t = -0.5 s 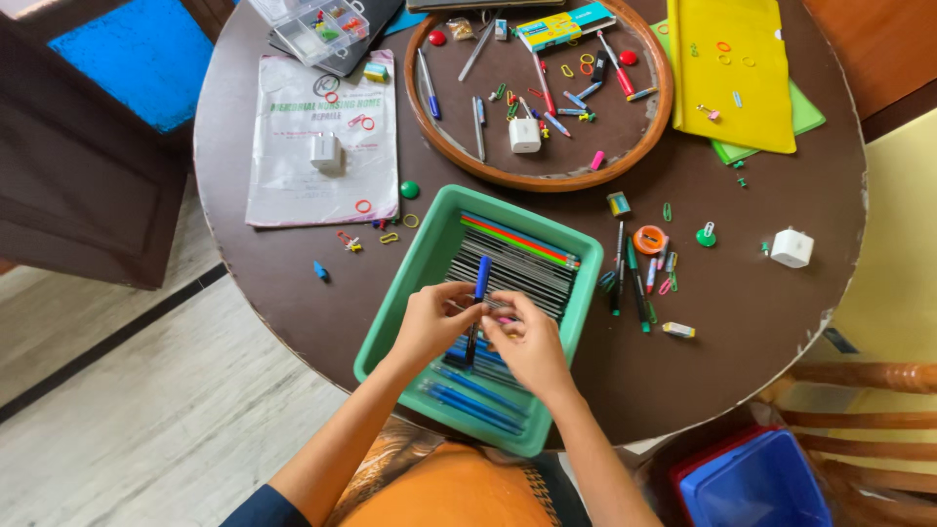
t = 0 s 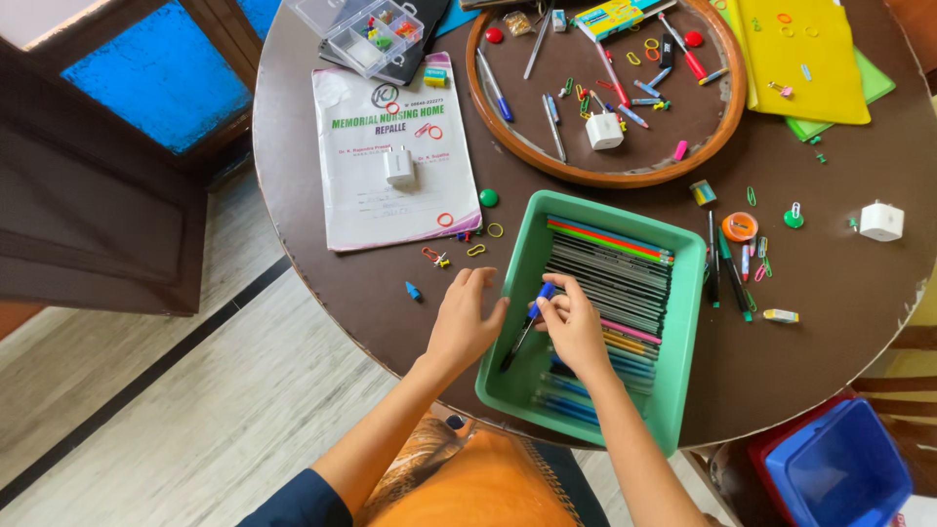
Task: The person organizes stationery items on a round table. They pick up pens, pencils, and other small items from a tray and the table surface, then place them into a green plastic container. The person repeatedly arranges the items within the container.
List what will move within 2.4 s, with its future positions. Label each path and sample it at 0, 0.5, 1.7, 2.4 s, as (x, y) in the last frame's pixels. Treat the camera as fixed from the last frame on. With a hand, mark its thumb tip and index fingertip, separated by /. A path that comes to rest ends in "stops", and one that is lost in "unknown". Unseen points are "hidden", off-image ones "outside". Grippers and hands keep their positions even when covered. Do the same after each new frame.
black pen with blue cap: (527, 326) (504, 331) (519, 332) (519, 332)
slim black pen: (713, 259) (713, 259) (707, 253) (697, 236)
left hand: (506, 302)/(496, 277) (497, 316)/(497, 301) (599, 357)/(606, 306) (617, 337)/(609, 291)
right hand: (540, 300)/(542, 278) (514, 326)/(523, 283) (713, 288)/(723, 285) (699, 290)/(702, 282)

